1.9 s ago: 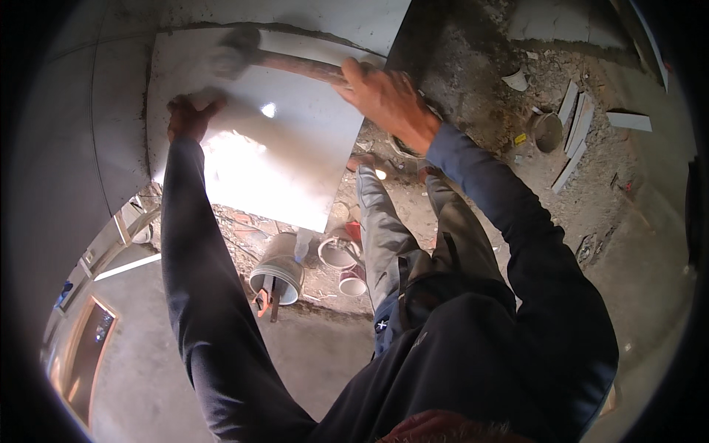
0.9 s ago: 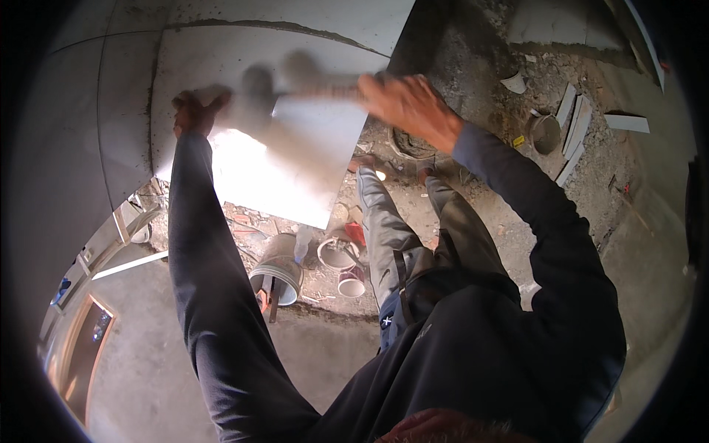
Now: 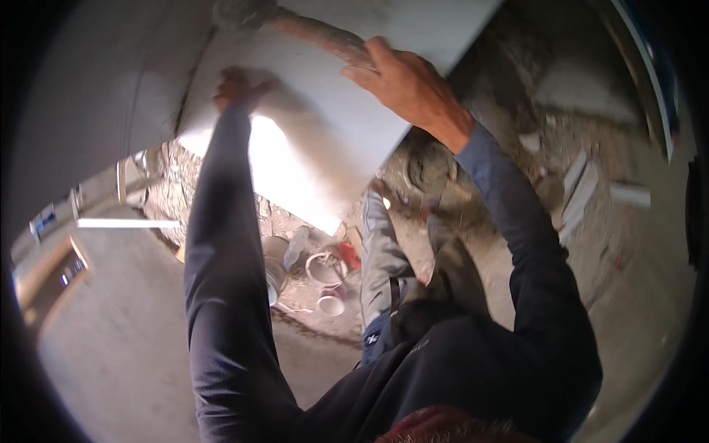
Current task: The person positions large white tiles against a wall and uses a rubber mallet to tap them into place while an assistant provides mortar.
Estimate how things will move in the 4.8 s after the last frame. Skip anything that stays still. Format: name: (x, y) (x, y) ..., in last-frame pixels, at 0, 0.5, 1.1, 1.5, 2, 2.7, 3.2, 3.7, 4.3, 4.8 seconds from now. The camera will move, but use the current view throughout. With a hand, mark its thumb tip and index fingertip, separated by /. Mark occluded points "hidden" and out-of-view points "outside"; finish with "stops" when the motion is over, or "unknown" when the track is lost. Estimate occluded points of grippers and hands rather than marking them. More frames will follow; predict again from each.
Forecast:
rubber mallet with wooden handle: (299, 28) (245, 11) (233, 14) (258, 6) (242, 122) (261, 118) (330, 183) (338, 194) (375, 197) (441, 225)
left hand: (278, 85)/(232, 66) (290, 84)/(240, 64) (290, 79)/(240, 58) (293, 73)/(243, 55) (346, 158)/(298, 148) (309, 169)/(283, 143) (287, 173)/(250, 140) (278, 161)/(253, 130) (271, 173)/(250, 151) (319, 132)/(291, 111)
right hand: (359, 77)/(381, 63) (259, 36)/(283, 22) (263, 32)/(286, 20) (285, 25)/(310, 17) (282, 129)/(294, 107) (306, 163)/(316, 139) (359, 218)/(368, 199) (367, 215)/(379, 200) (410, 239)/(416, 226) (433, 247)/(431, 255)

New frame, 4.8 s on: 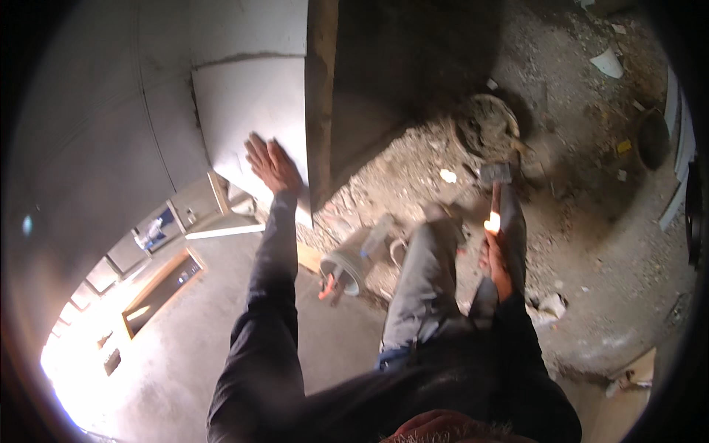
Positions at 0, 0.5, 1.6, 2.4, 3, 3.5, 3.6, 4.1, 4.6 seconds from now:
rubber mallet with wooden handle: (495, 199) (472, 214) (474, 233) (261, 136) (236, 156) (214, 155) (253, 137) (271, 161) (271, 185)
mortar trowel with wooden handle: (514, 143) (514, 143) (514, 143) (514, 143) (514, 143) (514, 143) (514, 143) (514, 143) (501, 134)
left hand: (273, 143)/(253, 134) (269, 147)/(251, 129) (279, 151)/(259, 129) (292, 135)/(271, 120) (288, 139)/(262, 119) (278, 154)/(251, 135) (284, 152)/(257, 135) (234, 163)/(256, 142) (258, 160)/(266, 159)
right hand: (486, 229)/(487, 241) (467, 239)/(470, 250) (472, 253)/(474, 264) (344, 157)/(334, 126) (302, 172)/(288, 146) (273, 170)/(270, 145) (274, 159)/(278, 139) (307, 194)/(304, 168) (496, 131)/(499, 127)

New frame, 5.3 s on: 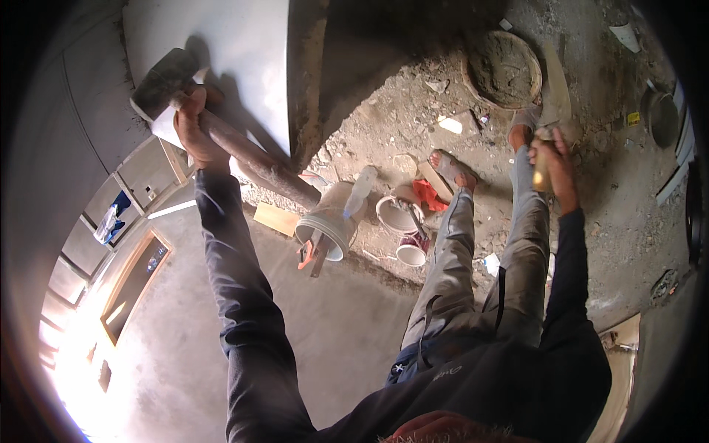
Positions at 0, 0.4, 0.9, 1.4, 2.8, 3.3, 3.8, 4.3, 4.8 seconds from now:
rubber mallet with wooden handle: (224, 135) (225, 134) (225, 122) (219, 125) (210, 135) (191, 151) (189, 159) (207, 138) (217, 119)
mortar trowel with wooden handle: (549, 124) outside (382, 30) (374, 140) (330, 195) (533, 107) (518, 99) (518, 102) (495, 127)
left hand: (193, 98)/(205, 92) (198, 99)/(212, 96) (192, 85)/(210, 86) (190, 90)/(204, 91) (190, 100)/(201, 97) (157, 115)/(169, 97) (155, 127)/(168, 116) (177, 107)/(187, 104) (190, 89)/(209, 96)
right hand: (538, 140)/(536, 130) (425, 10)/(425, 21) (353, 52)/(374, 58) (370, 171)/(370, 183) (336, 232)/(341, 241) (529, 135)/(531, 122) (511, 113)/(516, 112) (509, 105)/(504, 118) (496, 140)/(475, 138)

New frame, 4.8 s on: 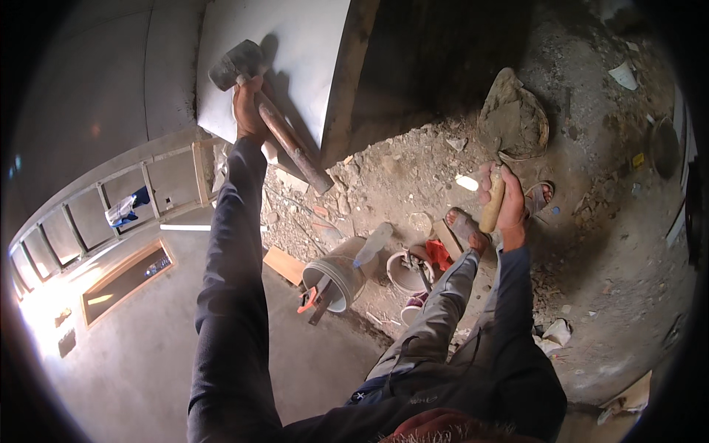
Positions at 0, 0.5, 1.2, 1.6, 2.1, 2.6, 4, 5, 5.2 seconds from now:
rubber mallet with wooden handle: (266, 111) (268, 105) (245, 119) (248, 124) (262, 118) (261, 122) (268, 110) (256, 113) (257, 113)
mortar trowel with wooden handle: (501, 146) (440, 176) (532, 137) (536, 157) (543, 118) (430, 204) (544, 190) (415, 89) (397, 80)
left hand: (253, 77)/(265, 91) (253, 70)/(265, 82) (236, 77)/(240, 86) (238, 89)/(242, 96) (248, 85)/(255, 101) (246, 93)/(254, 97) (252, 78)/(262, 83) stops
right hand: (505, 168)/(486, 168) (413, 176)/(425, 164) (524, 149)/(527, 152) (529, 175)/(537, 178) (526, 152)/(508, 143) (416, 249)/(421, 221) (504, 221)/(505, 195) (420, 91)/(414, 98) (381, 89)/(383, 80)

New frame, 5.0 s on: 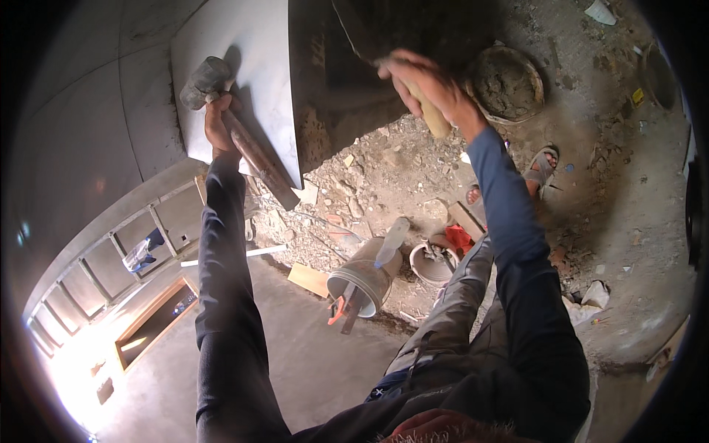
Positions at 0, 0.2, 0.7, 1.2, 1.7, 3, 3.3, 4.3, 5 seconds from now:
rubber mallet with wooden handle: (235, 131) (236, 130) (235, 134) (240, 134) (239, 138) (242, 88) (163, 46) (160, 53) (156, 57)
mortar trowel with wooden handle: (374, 60) (356, 58) (341, 180) (349, 120) (407, 189) (415, 77) (415, 77) hidden hidden
left hand: (222, 100)/(228, 98) (222, 100)/(229, 98) (222, 103)/(229, 102) (225, 99)/(234, 102) (226, 111)/(230, 108) (208, 108)/(219, 98) (217, 62)/(201, 74) (236, 82)/(204, 71) (229, 82)/(196, 74)
right hand: (388, 66)/(386, 76) (349, 74)/(351, 68) (352, 205)/(355, 199) (340, 139)/(347, 118) (413, 212)/(420, 212) (287, 128)/(285, 92) (185, 57)/(203, 36) (172, 55)/(191, 39) (175, 55)/(187, 37)

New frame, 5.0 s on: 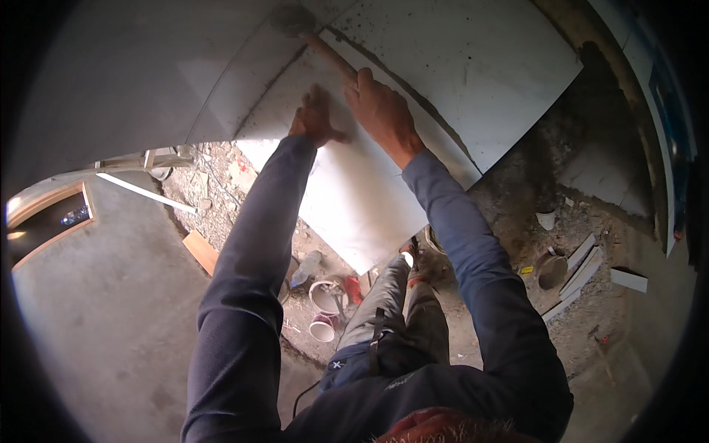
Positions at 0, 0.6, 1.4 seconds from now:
right hand: (348, 88)/(369, 84) (347, 86)/(367, 84) (359, 100)/(375, 94)

